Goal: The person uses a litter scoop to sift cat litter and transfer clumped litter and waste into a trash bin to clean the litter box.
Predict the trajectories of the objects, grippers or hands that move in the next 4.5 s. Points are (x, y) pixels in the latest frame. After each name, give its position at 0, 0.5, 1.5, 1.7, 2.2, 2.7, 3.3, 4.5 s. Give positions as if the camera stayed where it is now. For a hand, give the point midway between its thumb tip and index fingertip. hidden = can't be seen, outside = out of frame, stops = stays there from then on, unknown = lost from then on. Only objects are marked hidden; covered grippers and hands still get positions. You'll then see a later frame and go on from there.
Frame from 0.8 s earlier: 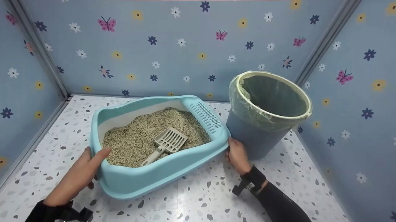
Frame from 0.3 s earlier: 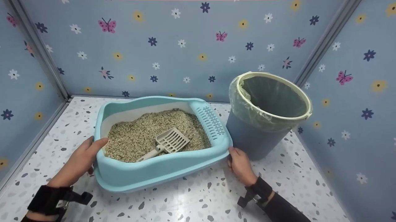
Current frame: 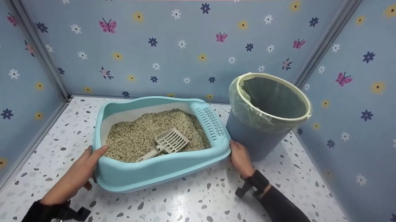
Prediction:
left hand: (99, 140) (100, 136) (100, 136) (103, 138) (97, 135) (97, 148) (102, 140) (111, 130)
right hand: (226, 142) (226, 150) (224, 150) (223, 144) (219, 150) (219, 140) (217, 145) (221, 146)

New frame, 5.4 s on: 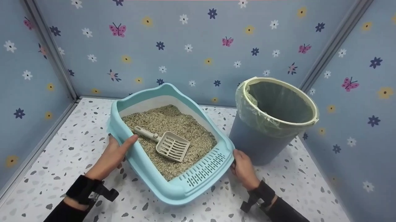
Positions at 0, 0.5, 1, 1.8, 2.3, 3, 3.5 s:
light blue litter box: (170, 142) (172, 142) (172, 142) (175, 142) stops
left hand: (123, 127) (126, 126) (129, 130) (131, 133) (134, 133) (137, 134) (137, 133)
right hand: (229, 151) (228, 153) (226, 154) (223, 154) (219, 154) (219, 155) (220, 158)

